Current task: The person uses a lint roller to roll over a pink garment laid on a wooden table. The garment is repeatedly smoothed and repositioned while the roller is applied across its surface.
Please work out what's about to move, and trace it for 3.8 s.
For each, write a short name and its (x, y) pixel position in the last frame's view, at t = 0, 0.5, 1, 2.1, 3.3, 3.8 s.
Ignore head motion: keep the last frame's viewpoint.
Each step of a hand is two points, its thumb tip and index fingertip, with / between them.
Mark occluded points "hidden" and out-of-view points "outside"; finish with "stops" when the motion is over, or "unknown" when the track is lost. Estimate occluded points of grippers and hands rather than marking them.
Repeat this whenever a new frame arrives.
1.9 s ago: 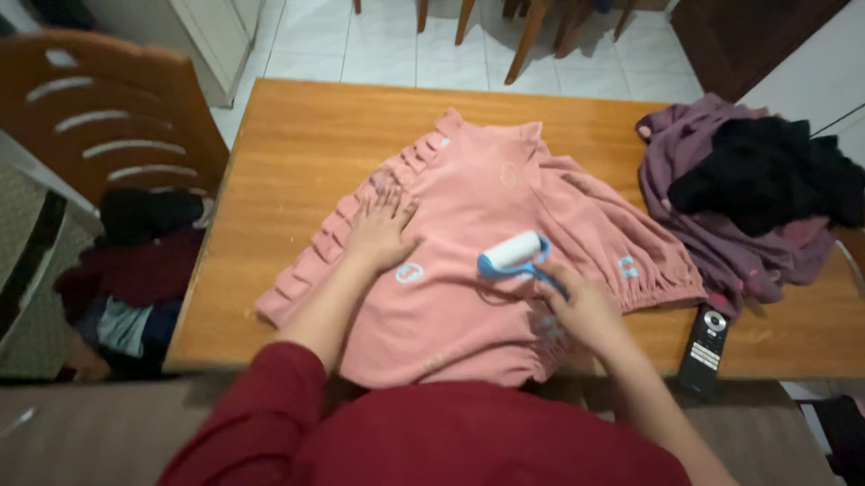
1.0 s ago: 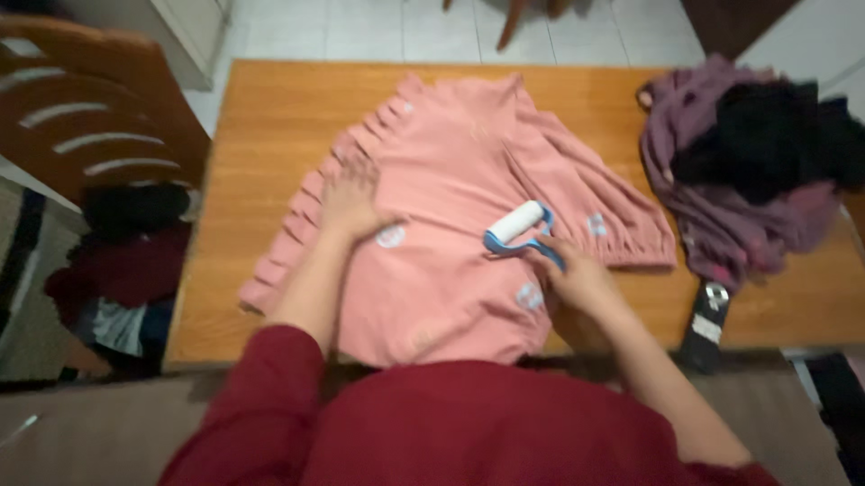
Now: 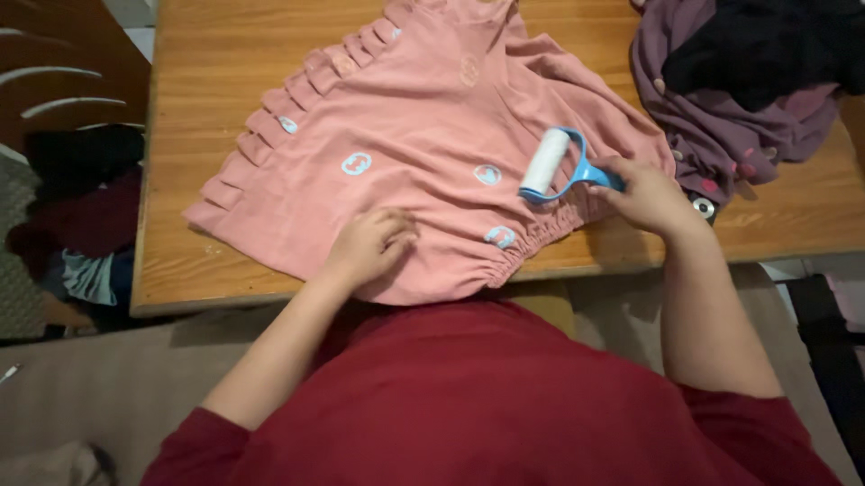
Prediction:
blue and white lint roller: (558, 166) (490, 212) (426, 236) (538, 188) (416, 119) (323, 170)
pink ruffled garment: (426, 155) (425, 158) (423, 158) (454, 175) (433, 173) (453, 176)
left hand: (412, 244)/(414, 233) (418, 292)/(393, 214) (421, 295)/(380, 210) (373, 273)/(380, 238) (226, 203)/(232, 188) (258, 213)/(240, 193)
right hand: (590, 196)/(593, 168) (501, 199)/(531, 190) (445, 222)/(453, 205) (558, 207)/(564, 188) (439, 110)/(427, 98) (341, 163)/(330, 150)

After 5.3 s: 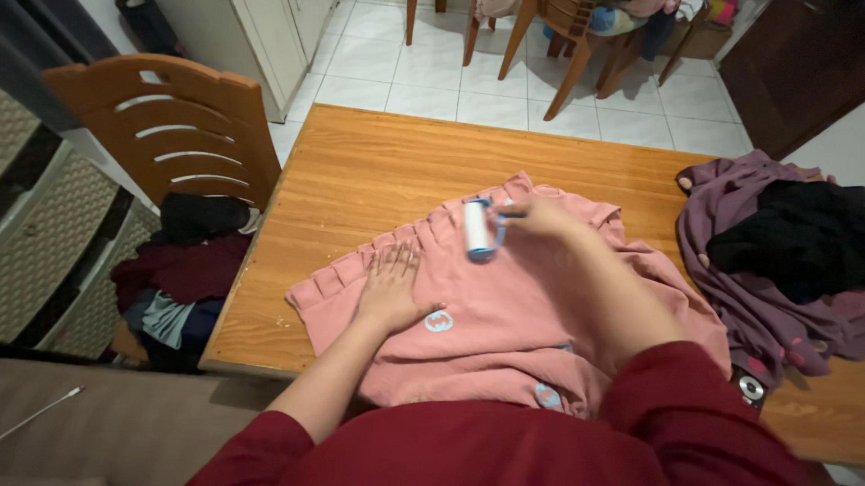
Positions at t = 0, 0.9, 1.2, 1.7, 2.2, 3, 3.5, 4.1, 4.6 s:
blue and white lint roller: (484, 227) (406, 300) (527, 334) (389, 268) (592, 356) (453, 256) (536, 336) (468, 252) (592, 324)
pink ruffled garment: (507, 290) (501, 300) (503, 296) (502, 299) (499, 307) (508, 298) (506, 293) (504, 296) (505, 304)
left hand: (444, 307)/(410, 246) (373, 284)/(374, 251) (360, 274)/(358, 256) (349, 271)/(339, 255) (357, 260)/(343, 251) (399, 242)/(385, 238) (397, 237)/(383, 234) (398, 240)/(379, 237) (459, 246)/(461, 241)
right hand: (503, 226)/(496, 212) (440, 318)/(421, 297) (556, 357)/(542, 335) (413, 286)/(404, 267) (627, 390)/(616, 360) (465, 274)/(459, 248) (553, 365)/(552, 337) (474, 271)/(479, 252) (617, 368)/(611, 337)

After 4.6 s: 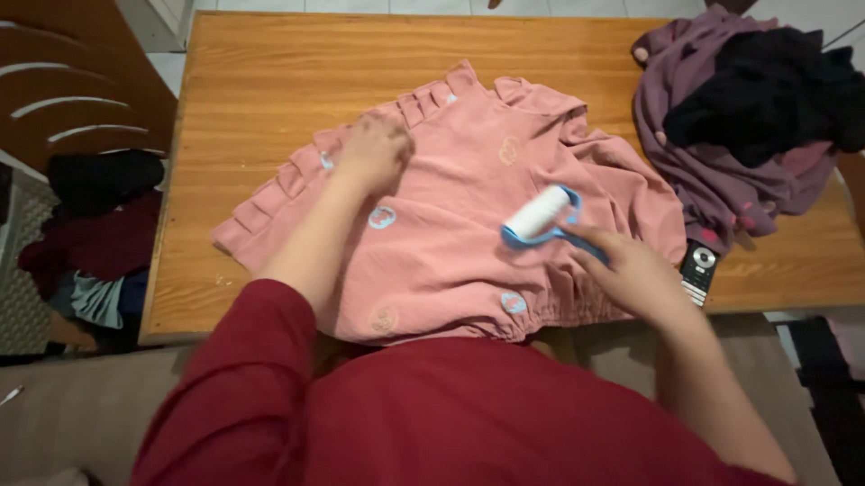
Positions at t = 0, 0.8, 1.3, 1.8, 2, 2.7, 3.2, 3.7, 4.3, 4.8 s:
blue and white lint roller: (545, 221) (515, 222) (464, 118) (548, 215) (574, 246) (352, 241) (334, 219) (385, 233) (238, 237) (447, 277)
left hand: (402, 161)/(404, 155) (422, 168)/(404, 118) (402, 177)/(394, 140) (415, 184)/(399, 127) (363, 164)/(363, 142) (256, 243)/(246, 233) (234, 218)/(209, 211) (225, 221)/(207, 224) stops
right hand: (570, 261)/(564, 231) (533, 248)/(531, 227) (473, 144)/(478, 121) (571, 242)/(568, 220) (597, 267)/(593, 246) (388, 260)/(372, 239) (363, 238)/(350, 219) (420, 254)/(409, 242) (280, 253)/(256, 239) (482, 295)/(457, 274)

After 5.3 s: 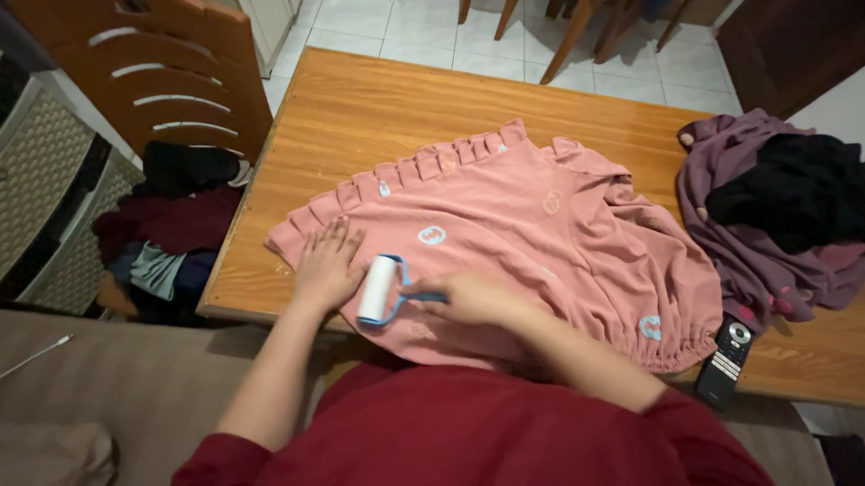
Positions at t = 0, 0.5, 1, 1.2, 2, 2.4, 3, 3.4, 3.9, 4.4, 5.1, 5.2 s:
blue and white lint roller: (387, 290) (511, 310) (472, 284) (564, 302) (477, 192) (555, 249) (511, 216) (693, 322) (756, 265) (722, 252) stops
pink ruffled garment: (500, 252) (502, 254) (508, 252) (506, 254) (510, 244) (509, 243) (517, 252) (482, 213) (462, 205) (444, 204) (414, 152) (452, 167)
left hand: (365, 264)/(361, 230) (369, 270)/(359, 236) (365, 260)/(357, 238) (377, 256)/(366, 243) (433, 258)/(396, 203) (435, 257)/(398, 203) (422, 238)/(389, 186) (362, 152)/(360, 108) (450, 285)/(443, 246) (455, 314)/(452, 296) (348, 240)/(344, 219) (404, 279)/(413, 254)
right hand: (421, 314)/(403, 294) (546, 337)/(519, 315) (489, 314)/(472, 294) (577, 331)/(554, 310) (482, 233)/(476, 212) (561, 301)/(557, 279) (503, 246)/(500, 225) (680, 357)/(678, 331) (708, 294)/(737, 275) (626, 249)/(653, 228) (590, 10)/(574, 5) (633, 35)/(618, 28)

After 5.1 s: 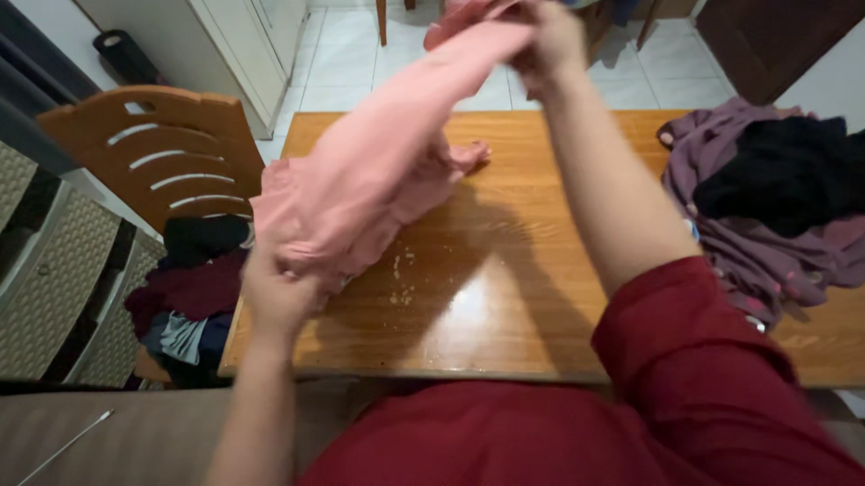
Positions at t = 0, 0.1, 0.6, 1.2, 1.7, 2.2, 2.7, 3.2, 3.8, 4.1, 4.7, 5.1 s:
blue and white lint roller: (691, 228) (691, 228) (691, 228) (562, 283) (447, 166) (551, 264) (497, 124) (633, 258) (512, 291) (553, 273) (488, 278) (485, 269)
pink ruffled garment: (372, 169) (412, 178) (437, 221) (440, 224) (436, 228) (438, 215) (437, 201) (442, 200) (430, 225) (424, 229) (429, 225) (427, 221)
left hand: (317, 262)/(310, 242) (377, 293)/(381, 267) (509, 315)/(507, 301) (467, 287)/(441, 224) (465, 293)/(432, 216) (470, 236)/(452, 209) (480, 248)/(455, 190) (498, 272)/(492, 226) (438, 352)/(440, 335) (429, 352)/(429, 340) (419, 328)/(418, 313) (412, 343)/(420, 310)
right hand: (525, 4)/(509, 1) (574, 19)/(558, 15) (663, 246)/(704, 223) (605, 328)/(594, 296) (454, 188)/(457, 168) (577, 317)/(575, 289) (500, 151)/(504, 128) (665, 298)/(666, 268) (557, 290)/(530, 284) (594, 274)/(577, 261) (520, 285)/(516, 256) (519, 284)/(508, 256)

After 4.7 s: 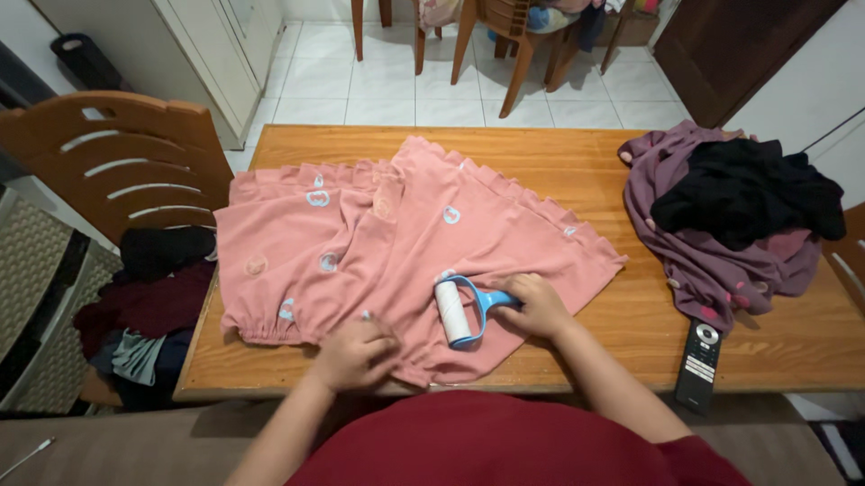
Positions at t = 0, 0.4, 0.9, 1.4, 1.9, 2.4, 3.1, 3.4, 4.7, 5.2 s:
blue and white lint roller: (465, 308) (463, 300) (577, 272) (453, 318) (595, 264) (497, 222) (576, 264) (540, 236) (585, 271) (375, 312)
pink ruffled garment: (406, 257) (404, 253) (400, 256) (409, 254) (395, 255) (395, 259) (399, 247) (402, 255) (413, 253) (424, 263)
left hand: (397, 361)/(396, 346) (391, 378)/(399, 342) (396, 357)/(394, 344) (382, 353)/(384, 339) (463, 286)/(463, 273) (498, 294)/(456, 225) (503, 298)/(475, 233) (522, 296)/(504, 264) (567, 273)/(569, 260) (358, 319)/(357, 307)
right hand: (496, 314)/(492, 285) (495, 313)/(483, 286) (596, 264)/(588, 254) (478, 305)/(463, 300) (631, 302)/(625, 261) (520, 242)/(507, 223) (600, 294)/(601, 272) (557, 294)/(558, 277) (617, 269)/(633, 245) (593, 277)/(611, 251)

